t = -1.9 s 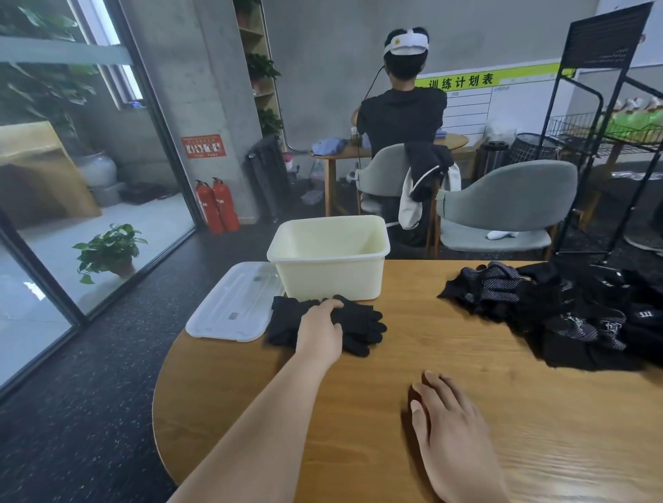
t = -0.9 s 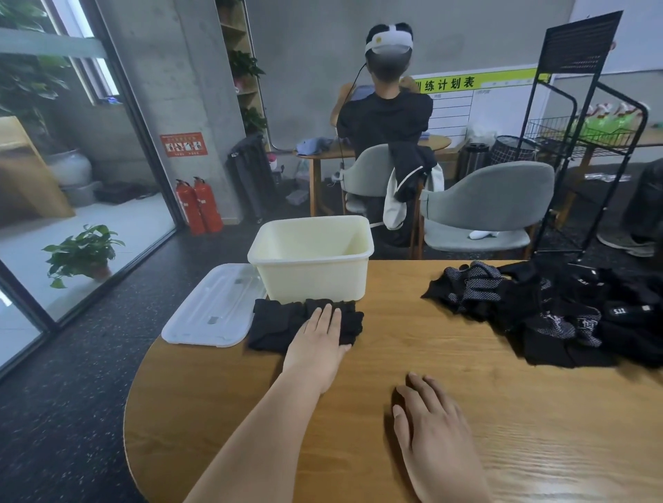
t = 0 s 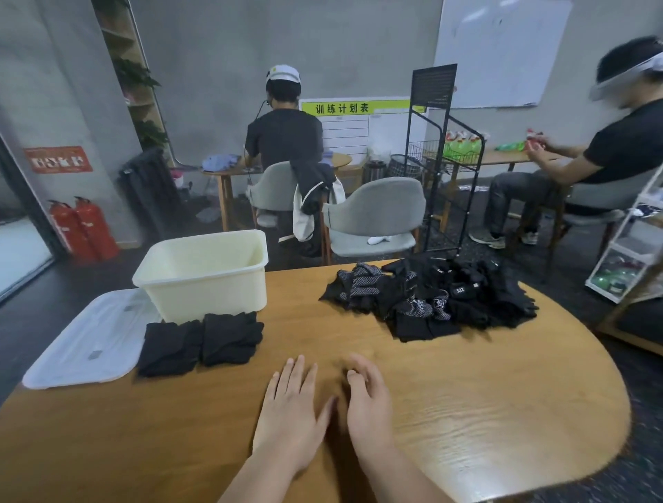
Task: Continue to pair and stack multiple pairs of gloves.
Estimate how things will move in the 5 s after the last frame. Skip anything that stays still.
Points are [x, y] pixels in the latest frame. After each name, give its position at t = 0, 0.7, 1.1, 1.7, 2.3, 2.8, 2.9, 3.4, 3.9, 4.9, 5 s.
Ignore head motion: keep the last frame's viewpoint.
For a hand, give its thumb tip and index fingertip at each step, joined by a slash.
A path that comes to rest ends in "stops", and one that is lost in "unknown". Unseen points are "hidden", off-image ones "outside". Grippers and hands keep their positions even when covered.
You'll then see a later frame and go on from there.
black dotted glove: hidden [393, 300] [370, 301] [348, 359] [338, 372] [299, 419] stops
black dotted glove: hidden hidden hidden hidden [389, 363] [386, 364] [375, 370] [357, 368] [356, 366] [374, 398] [372, 391]
left hand: [332, 392]/[313, 356] [335, 386]/[318, 353] [332, 386]/[315, 353] [332, 398]/[329, 374] [339, 405]/[335, 384] [326, 406]/[323, 389] [316, 412]/[313, 395] [300, 433]/[305, 407] [302, 436]/[306, 407] [323, 441]/[326, 405] [310, 446]/[317, 417]
right hand: [350, 376]/[344, 358] [385, 317]/[398, 297] [371, 352]/[367, 335] [355, 393]/[346, 386] [430, 367]/[442, 354] [396, 403]/[395, 386] [386, 413]/[383, 392] [370, 353]/[368, 358] [354, 390]/[364, 390] [388, 430]/[386, 407] [386, 428]/[387, 405]

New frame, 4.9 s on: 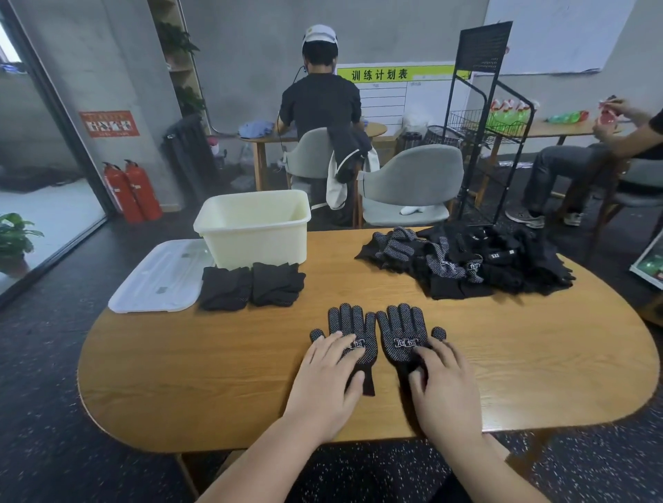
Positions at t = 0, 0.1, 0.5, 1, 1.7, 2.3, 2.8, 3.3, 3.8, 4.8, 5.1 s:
black dotted glove: [406, 341] [405, 336] [405, 336] [406, 334] [410, 324] [342, 303] [346, 333] [352, 336] [348, 332] [346, 333] [351, 361]
left hand: [361, 368]/[363, 342] [349, 372]/[354, 352] [328, 368]/[326, 347] [333, 364]/[323, 344] [341, 368]/[325, 338] [343, 373]/[327, 342] [345, 375]/[324, 339] [340, 374]/[324, 336] [343, 369]/[332, 343] [331, 360]/[322, 343] [329, 359]/[323, 346]
right hand: [418, 366]/[417, 351] [415, 366]/[417, 349] [421, 369]/[444, 371] [426, 357]/[436, 358] [418, 299]/[396, 273] [362, 318]/[337, 301] [358, 350]/[352, 341] [361, 385]/[348, 372] [340, 342]/[335, 320] [324, 323]/[338, 296] [327, 349]/[338, 319]

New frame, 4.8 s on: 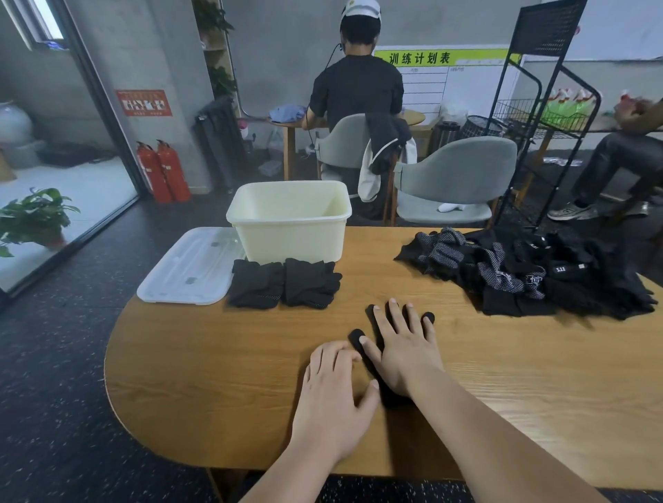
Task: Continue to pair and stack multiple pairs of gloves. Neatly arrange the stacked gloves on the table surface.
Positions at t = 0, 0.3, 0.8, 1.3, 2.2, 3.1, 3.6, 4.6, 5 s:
black dotted glove: hidden hidden hidden hidden [403, 375] [404, 370] [405, 357] [266, 350] [226, 345]
black dotted glove: [387, 347] [396, 383] [408, 390] [407, 378] [404, 374] [405, 368] [405, 355] [265, 348] [225, 344]
left hand: [373, 379]/[363, 358] [371, 379]/[364, 362] [399, 407]/[386, 384] [396, 407]/[388, 385] [383, 393]/[384, 378] [381, 391]/[387, 372] [394, 403]/[389, 359] [251, 365]/[250, 347] [229, 371]/[212, 344]
right hand: [364, 333]/[378, 303] [370, 367]/[380, 331] [426, 398]/[419, 367] [417, 435]/[417, 418] [420, 418]/[422, 405] [430, 373]/[434, 353] [410, 384]/[408, 344] [336, 382]/[336, 347] [317, 389]/[322, 348]

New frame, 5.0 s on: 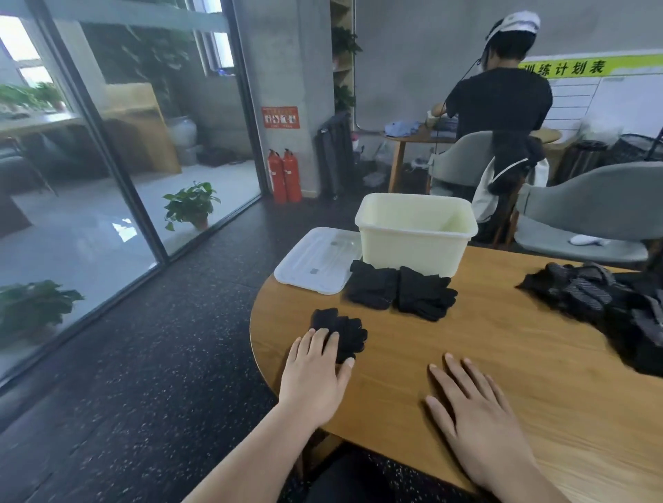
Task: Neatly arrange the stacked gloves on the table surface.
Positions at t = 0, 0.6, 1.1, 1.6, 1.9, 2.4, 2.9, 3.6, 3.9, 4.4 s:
black dotted glove: [340, 333] [294, 310] [292, 310] [284, 309] stops
black dotted glove: [340, 332] [294, 309] [292, 309] [284, 309] stops
black dotted glove: outside outside outside outside outside outside outside outside outside [626, 340]
left hand: [348, 355]/[333, 328] [312, 322]/[286, 304] [323, 336]/[295, 312] [320, 334]/[289, 313] [321, 334]/[289, 312] [423, 346]/[401, 313] [561, 399]/[534, 357] [556, 397]/[533, 360] stops
right hand: [431, 394]/[435, 357] [446, 389]/[430, 355] [437, 388]/[431, 389] [429, 399]/[433, 394] [431, 382]/[430, 355] [514, 393]/[511, 367] [627, 394]/[638, 373] [625, 373]/[647, 358] [619, 374]/[636, 354] [602, 386]/[598, 373]

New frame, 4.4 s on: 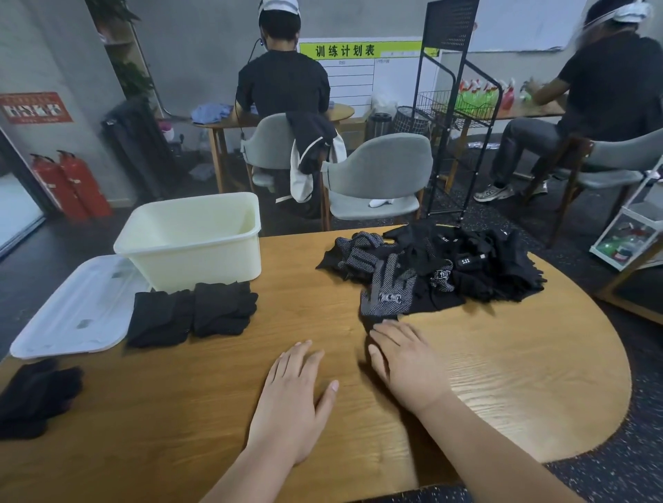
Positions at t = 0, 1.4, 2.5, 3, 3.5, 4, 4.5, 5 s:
black dotted glove: [388, 295] [376, 375] stops
black dotted glove: hidden hidden [360, 254] [349, 335] [334, 355] [309, 297] [320, 299] [320, 299]
left hand: [333, 377]/[322, 346] [336, 381]/[329, 349] [329, 385]/[325, 359] [301, 410]/[300, 383] [311, 424]/[311, 385] [309, 421]/[308, 383] [312, 416]/[307, 379] [313, 417]/[310, 380]
right hand: [373, 344]/[374, 331] [385, 314]/[402, 300] [383, 205]/[368, 224] [385, 341]/[383, 358] [366, 374]/[356, 372] [335, 275]/[314, 255] [340, 341]/[340, 327] [374, 339]/[371, 321]

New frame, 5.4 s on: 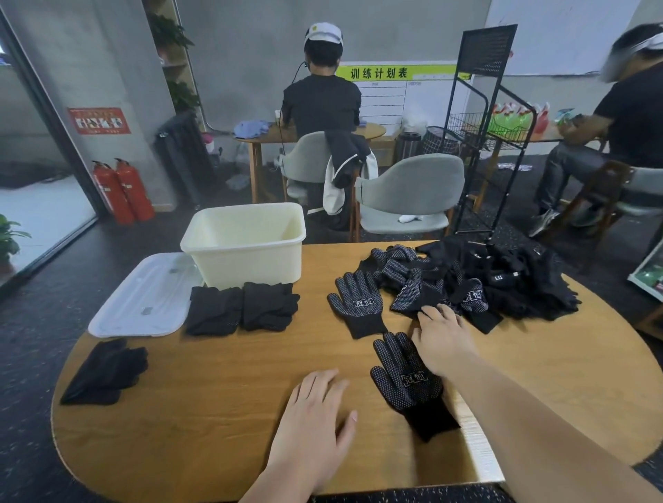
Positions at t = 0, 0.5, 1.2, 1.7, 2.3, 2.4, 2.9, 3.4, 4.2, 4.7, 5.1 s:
black dotted glove: [411, 382] [411, 382] [411, 382] [407, 384] [407, 387] [406, 386] [393, 400] [385, 397] [394, 396] stops
black dotted glove: [418, 296] [379, 308] [339, 363] [328, 383] [320, 385] [319, 384] [306, 397] [305, 399] [315, 411] [352, 419] [355, 413]
left hand: [355, 406]/[350, 374] [345, 403]/[339, 373] [324, 391]/[320, 361] [337, 408]/[338, 400] [352, 406]/[351, 368] [356, 406]/[351, 367] [347, 424]/[340, 379] [338, 422]/[337, 379] [337, 419]/[337, 420] [353, 414]/[353, 401] [345, 410]/[340, 381]
right hand: [417, 326]/[420, 314] [394, 276]/[383, 246] [360, 400]/[350, 387] [385, 404]/[380, 387] [382, 417]/[379, 382] [379, 419]/[378, 378] [357, 438]/[363, 385] [380, 417]/[370, 383] [385, 427]/[384, 402] [384, 435]/[387, 434] [385, 424]/[384, 420]

